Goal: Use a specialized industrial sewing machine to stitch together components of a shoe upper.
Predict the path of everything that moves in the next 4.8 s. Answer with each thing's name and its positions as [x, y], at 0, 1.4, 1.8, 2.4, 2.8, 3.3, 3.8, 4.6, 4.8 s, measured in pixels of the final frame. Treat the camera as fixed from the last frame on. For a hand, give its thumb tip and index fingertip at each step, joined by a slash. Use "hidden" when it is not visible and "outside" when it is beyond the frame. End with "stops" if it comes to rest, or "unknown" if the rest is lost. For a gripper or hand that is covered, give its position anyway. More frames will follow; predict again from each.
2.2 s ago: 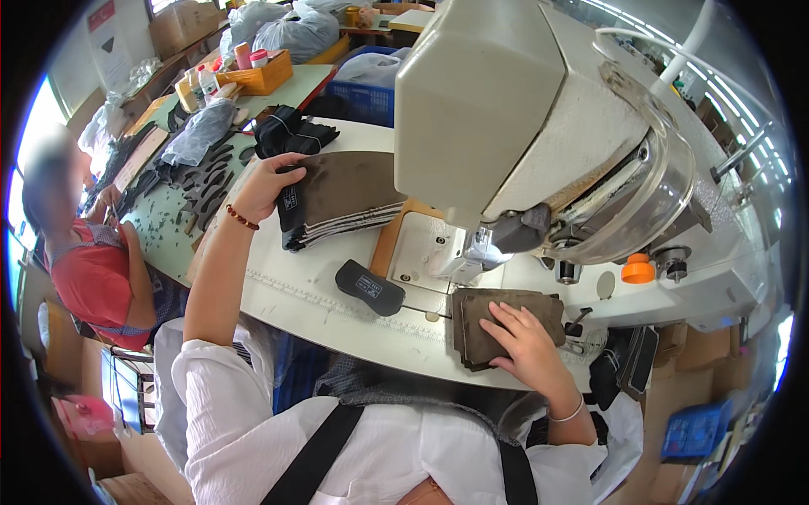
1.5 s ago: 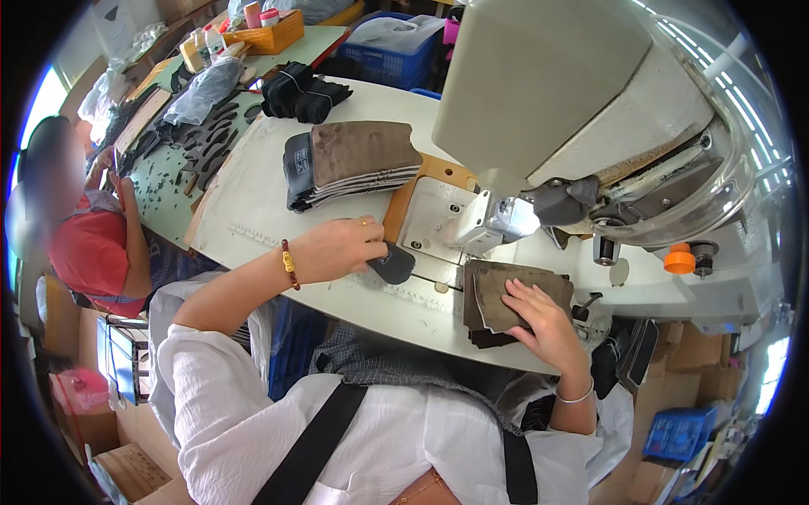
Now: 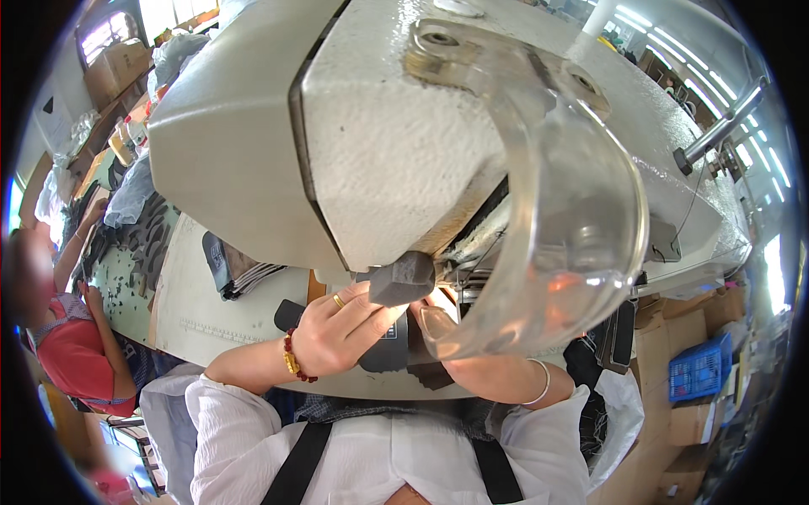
black printed label patch: [386, 341] [382, 328] [383, 327] [380, 322] [372, 316] [375, 322] [384, 330] [383, 329] [375, 326]
brown fabric tongue piece: [422, 338] [414, 327] [415, 336] [412, 330] [409, 325] [417, 312] [418, 314] [412, 319] hidden
left hand: [377, 315]/[391, 298] [373, 309]/[375, 300] [376, 305]/[379, 294] [370, 302]/[384, 285] [362, 297]/[380, 279] [373, 316]/[385, 298] [374, 314]/[388, 301] [362, 311]/[371, 308] [362, 304]/[370, 301]
right hand: [440, 333]/[427, 322] [451, 317]/[416, 289] [446, 332]/[419, 296] [444, 319]/[415, 290] [442, 324]/[414, 297] [427, 336]/[417, 336] [419, 337]/[415, 331] [421, 336]/[400, 333] [429, 320]/[403, 314]

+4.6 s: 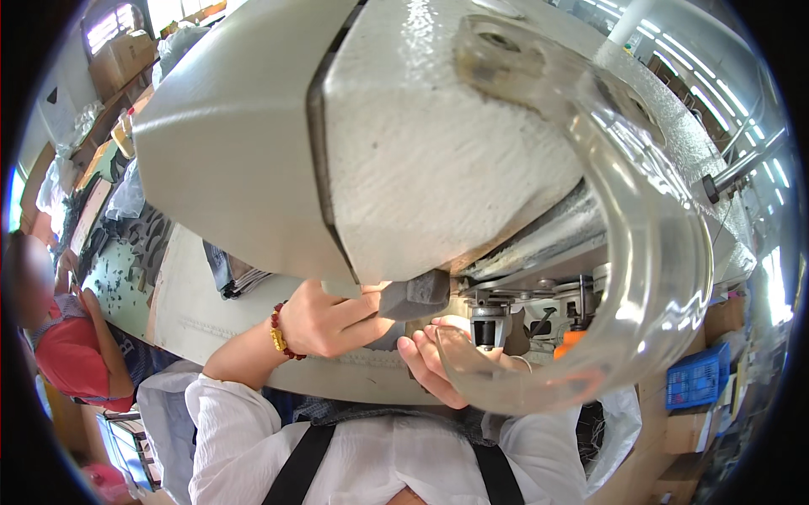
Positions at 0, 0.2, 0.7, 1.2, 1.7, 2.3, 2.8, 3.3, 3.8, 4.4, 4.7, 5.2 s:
black printed label patch: [387, 335] [380, 329] hidden hidden hidden hidden hidden hidden hidden [214, 248] stops
brown fabric tongue piece: [417, 326] hidden hidden hidden hidden hidden hidden hidden hidden [249, 237] [241, 261] [241, 261]
brown fabric tongue piece: [425, 374] [425, 374] [425, 374] [425, 374] [425, 374] [425, 374] [425, 374] [425, 374] [425, 374] [425, 374] [425, 374] [447, 378]
left hand: [366, 316]/[375, 313] [366, 307]/[374, 305] [369, 291]/[379, 285] [368, 306]/[382, 299] [367, 302]/[381, 304] [367, 296]/[376, 294] [375, 284]/[380, 270] [380, 271]/[380, 257] [380, 166]/[384, 144] [223, 211]/[227, 198] [240, 239]/[240, 220] [302, 339]/[307, 323]
right hand: [426, 343]/[405, 340] [434, 327]/[408, 321] [433, 299]/[409, 294] [430, 302]/[421, 292] [444, 289]/[414, 294] [415, 339]/[415, 310] [432, 336]/[434, 309] [473, 286]/[459, 279] [458, 379]/[437, 342] [458, 374]/[439, 341] [460, 373]/[447, 336] [457, 370]/[449, 336]

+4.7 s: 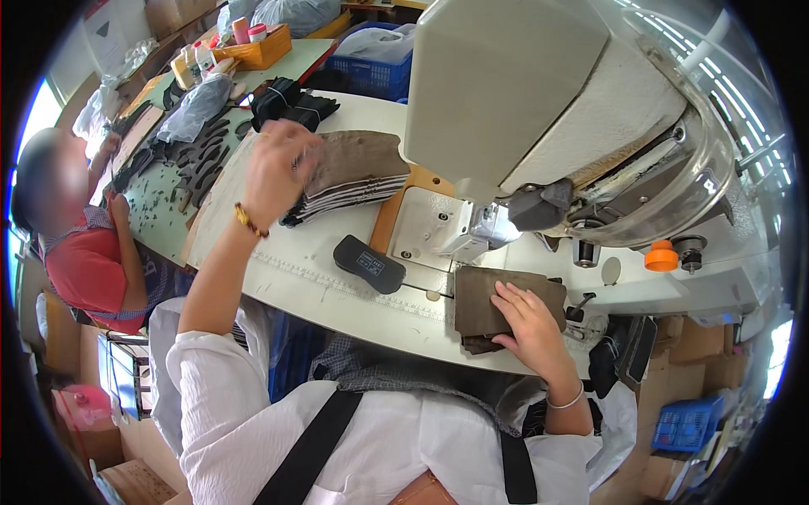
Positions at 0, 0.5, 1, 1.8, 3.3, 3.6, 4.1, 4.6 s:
black printed label patch: [369, 264] [378, 267] [379, 266] [485, 280] [466, 272] [465, 269] [460, 267] [456, 265]
brown fabric tongue piece: [508, 302] [526, 301] [520, 295] [556, 279] [550, 248] [549, 248] [532, 251] [528, 250]
left hand: [314, 168]/[319, 148] [354, 278]/[363, 262] [351, 275]/[365, 266] [452, 261]/[466, 247] [447, 247]/[452, 237] [446, 244]/[453, 240] [447, 247]/[457, 236] [448, 249]/[468, 230]
right hand: [497, 341]/[494, 300] [496, 336]/[496, 300] [501, 315]/[494, 289] [504, 303]/[494, 279] [532, 265]/[491, 250] [530, 267]/[501, 244] [497, 290]/[491, 259] [486, 295]/[479, 247]

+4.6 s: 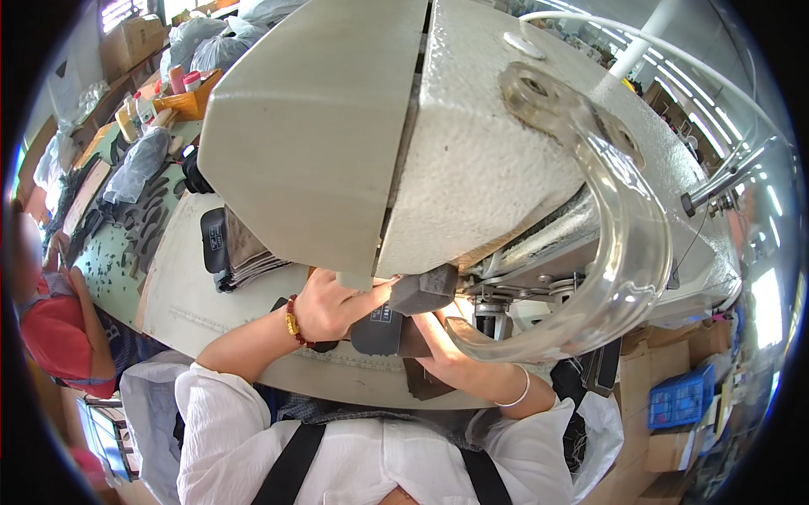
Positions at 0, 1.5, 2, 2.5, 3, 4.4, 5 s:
black printed label patch: [377, 328] [384, 336] [378, 320] hidden hidden hidden [211, 232]
brown fabric tongue piece: [415, 338] [424, 327] hidden hidden hidden hidden [256, 215]
brown fabric tongue piece: hidden hidden hidden hidden [437, 364] [450, 350] [469, 346]
left hand: [375, 306]/[390, 285] [373, 316]/[384, 311] [361, 296]/[366, 296] [361, 296]/[373, 296] [367, 301]/[377, 300] [386, 247]/[393, 228] [227, 192]/[233, 179]
right hand: [424, 342]/[404, 301] [416, 354]/[409, 355] [436, 317]/[406, 315] [418, 313]/[409, 303] [419, 315]/[409, 300] [458, 353]/[446, 323] [457, 381]/[438, 339]

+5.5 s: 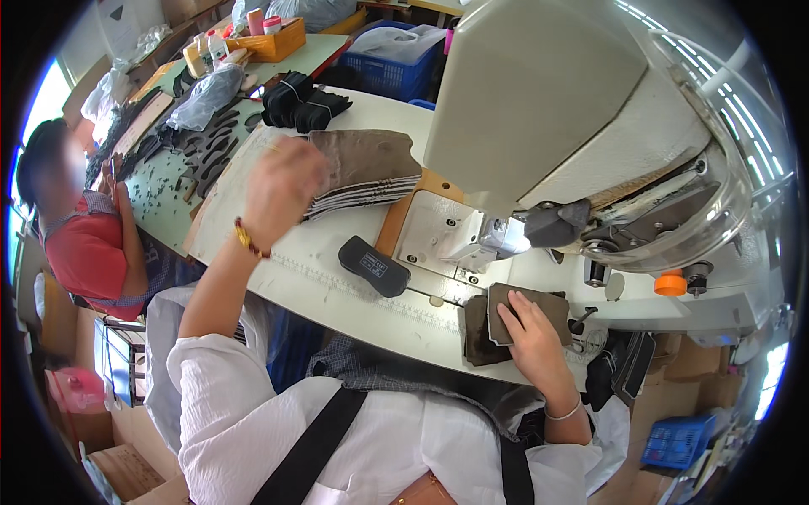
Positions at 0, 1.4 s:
black printed label patch: [374, 266] [403, 259]
brown fabric tongue piece: [528, 316] [509, 297]
left hand: [317, 180]/[321, 168] [388, 248]/[411, 227]
right hand: [513, 339]/[504, 306] [506, 302]/[496, 259]

